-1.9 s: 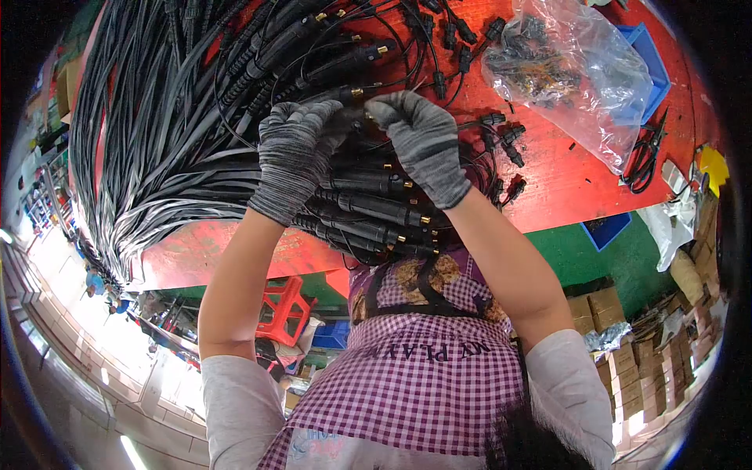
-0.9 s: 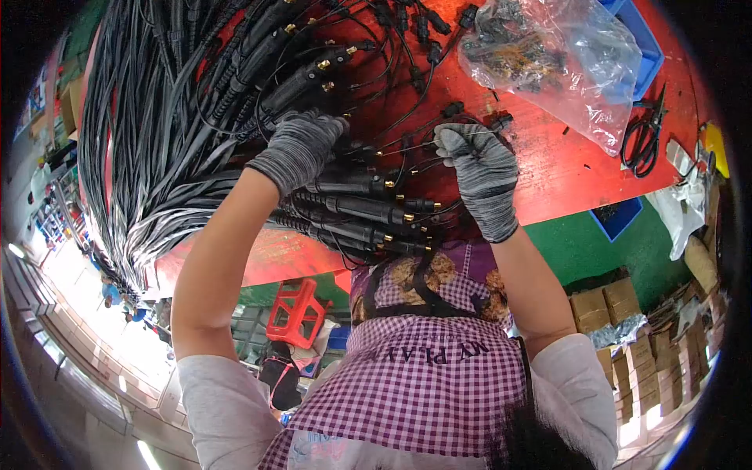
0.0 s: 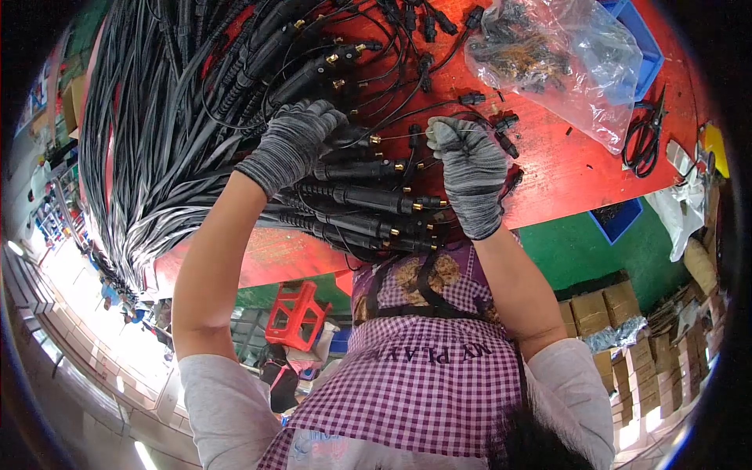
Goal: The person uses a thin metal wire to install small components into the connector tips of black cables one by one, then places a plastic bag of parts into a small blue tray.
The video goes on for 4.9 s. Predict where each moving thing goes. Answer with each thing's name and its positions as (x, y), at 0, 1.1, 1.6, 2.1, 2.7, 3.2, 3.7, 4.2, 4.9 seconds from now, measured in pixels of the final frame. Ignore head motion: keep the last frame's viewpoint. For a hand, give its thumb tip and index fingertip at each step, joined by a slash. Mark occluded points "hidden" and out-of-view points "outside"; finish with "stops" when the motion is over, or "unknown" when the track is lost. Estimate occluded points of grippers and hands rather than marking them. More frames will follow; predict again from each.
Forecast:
thin metal wire: (417, 134) (395, 85) (411, 97) (418, 141) (405, 140) (390, 143) (392, 124) (385, 124) (360, 116)
black cable with brass-tipped connector: (349, 137) (334, 117) (333, 112) (313, 108) stops
black cable with brass-tipped connector: hidden hidden hidden (336, 146) (337, 147) (324, 143) (318, 131) (315, 133) (320, 128)
left hand: (327, 144)/(338, 117) (338, 151)/(338, 140) (337, 128)/(340, 118) (322, 149)/(326, 128) (327, 154)/(323, 130) (317, 151)/(314, 125) (315, 143)/(312, 115) (309, 142)/(311, 115) (322, 138)/(315, 111)
right hand: (441, 128)/(437, 123) (373, 99)/(378, 95) (388, 92)/(389, 91) (419, 146)/(424, 143) (404, 137)/(408, 136) (396, 149)/(399, 145) (375, 124)/(379, 120) (362, 127)/(367, 124) (378, 104)/(377, 97)

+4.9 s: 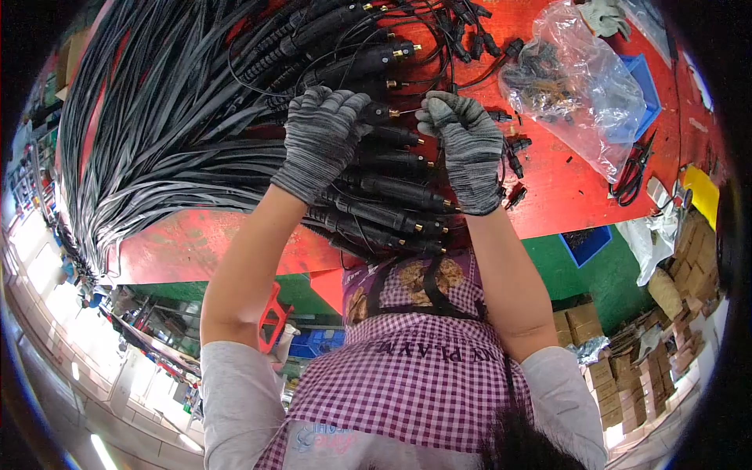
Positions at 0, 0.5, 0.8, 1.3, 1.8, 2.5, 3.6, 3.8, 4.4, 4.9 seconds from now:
thin metal wire: (416, 112) (438, 107) (431, 106) (444, 108) (412, 88) (483, 163) (455, 140) (449, 116) (485, 156) (475, 189)
black cable with brass-tipped connector: (390, 137) (390, 137) (390, 137) (390, 137) (390, 137) (409, 153) (404, 139) (405, 132) (381, 115) (387, 137)
left hand: (363, 126)/(364, 97) (350, 122)/(357, 93) (348, 122)/(357, 93) (352, 125)/(357, 95) (358, 121)/(359, 91) (389, 162)/(392, 134) (379, 152)/(386, 121) (381, 146)/(385, 117) (382, 160)/(371, 141) (376, 181)/(363, 149)
right hand: (437, 104)/(435, 98) (449, 100)/(447, 103) (453, 100)/(451, 101) (397, 112)/(402, 111) (396, 101)/(399, 98) (512, 157)/(507, 157) (478, 138)/(476, 139) (432, 129)/(436, 129) (516, 148)/(512, 149) (497, 185)/(492, 185)

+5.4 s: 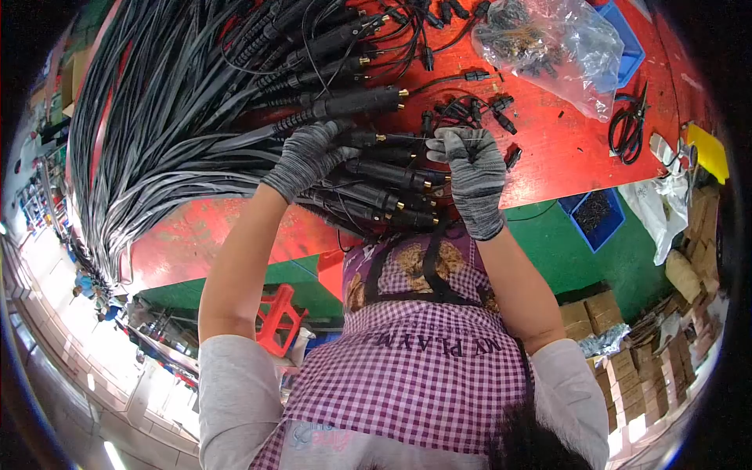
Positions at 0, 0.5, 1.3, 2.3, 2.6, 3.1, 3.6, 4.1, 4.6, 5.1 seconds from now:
thin metal wire: (432, 139) (425, 138) (467, 121) (471, 138) (466, 133) (464, 124) (443, 125) (491, 121) (480, 153) (454, 132)
black cable with brass-tipped connector: (356, 139) (357, 136) (368, 110) hidden hidden hidden hidden hidden hidden hidden
black cable with brass-tipped connector: hidden hidden hidden (390, 134) (391, 135) (391, 134) (392, 136) (395, 113) (403, 121) (403, 121)
black cable with brass-tipped connector: hidden hidden hidden hidden hidden hidden hidden hidden (393, 163) (379, 136)
left hand: (351, 154)/(345, 126) (352, 152)/(347, 125) (376, 126)/(354, 122) (392, 145)/(378, 128) (393, 145)/(378, 128) (395, 145)/(379, 126) (394, 146)/(378, 128) (386, 122)/(369, 109) (385, 177)/(389, 153) (389, 153)/(381, 130)
right hand: (449, 135)/(448, 133) (444, 134)/(444, 135) (488, 122)/(488, 122) (491, 139)/(492, 142) (480, 130)/(481, 135) (477, 121)/(477, 121) (424, 132)/(428, 130) (517, 120)/(518, 121) (502, 148)/(500, 148) (474, 132)/(475, 131)

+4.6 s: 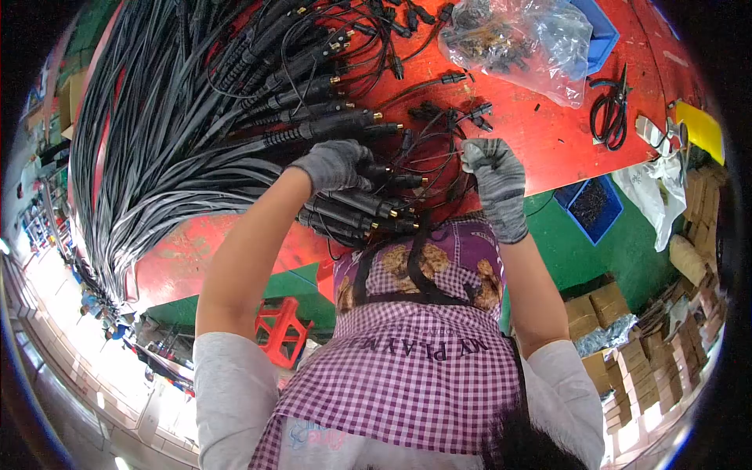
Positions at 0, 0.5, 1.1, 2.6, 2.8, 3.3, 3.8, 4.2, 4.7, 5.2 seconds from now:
thin metal wire: (449, 154) (418, 136) (416, 133) (444, 134) (439, 154) (443, 156) (441, 155) (433, 158) hidden hidden
black cable with brass-tipped connector: (369, 172) (351, 147) hidden (363, 134) (363, 134) (363, 134) (363, 134) (363, 134) (363, 134) hidden
black cable with brass-tipped connector: hidden hidden hidden (381, 179) (375, 178) (371, 161) (370, 161) (370, 161) (368, 161) (359, 109)
left hand: (363, 186)/(366, 163) (363, 163)/(356, 141) unknown
right hand: (470, 147)/(469, 147) (438, 134)/(439, 134) (438, 127)/(438, 128) (470, 139)/(469, 137) (467, 148)/(467, 147) (472, 151)/(472, 152) (469, 152)/(470, 152) (457, 153)/(457, 152) (407, 165)/(411, 162) (390, 88)/(393, 89)

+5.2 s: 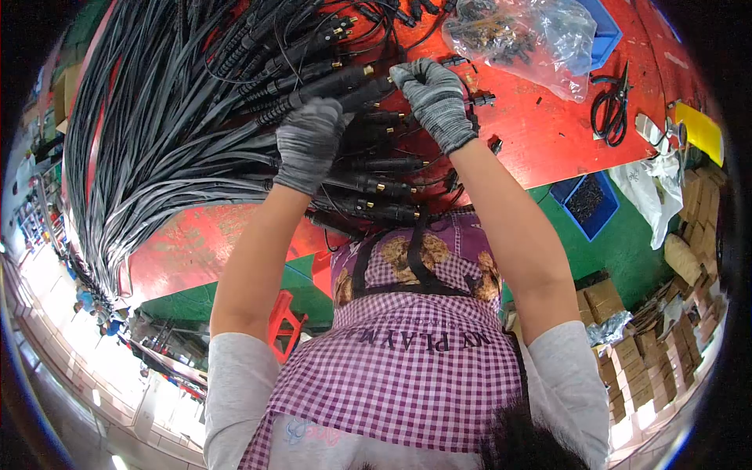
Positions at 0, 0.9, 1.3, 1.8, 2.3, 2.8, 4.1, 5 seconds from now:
thin metal wire: hidden hidden (387, 74) (412, 86) (403, 163) (393, 158) hidden (413, 174)
black cable with brass-tipped connector: (362, 95) (359, 115) (348, 105) (361, 114) stops
left hand: (351, 120)/(336, 110) (343, 175)/(326, 152) (331, 174)/(337, 145) (343, 157)/(348, 140) (338, 168)/(341, 144) (338, 166)/(342, 143) (334, 156)/(325, 147) (343, 164)/(340, 140)
right hand: (394, 75)/(397, 77) (403, 88)/(404, 93) (392, 63)/(394, 69) (434, 75)/(436, 80) (428, 155)/(430, 154) (414, 155)/(415, 153) (373, 136)/(376, 136) (442, 177)/(442, 178)

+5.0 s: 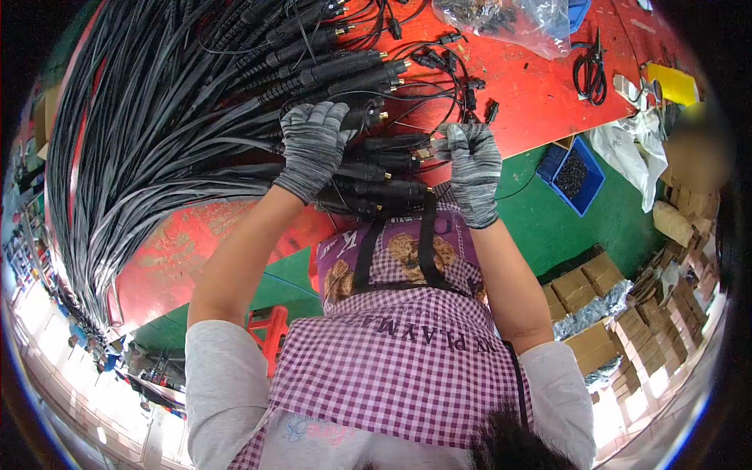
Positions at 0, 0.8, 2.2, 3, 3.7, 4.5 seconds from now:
thin metal wire: (423, 129) (416, 114) (399, 99) (448, 148) (430, 123) (409, 97)
black cable with brass-tipped connector: hidden hidden hidden (369, 131) (363, 119) (357, 108)
left hand: (346, 132)/(343, 106) (343, 133)/(341, 107) (343, 128)/(338, 99) (349, 155)/(360, 127) (342, 133)/(350, 104) (335, 124)/(343, 93)
right hand: (454, 129)/(453, 132) (438, 102)/(436, 108) (380, 104)/(383, 109) (475, 138)/(475, 138) (462, 118)/(463, 119) (387, 105)/(396, 101)

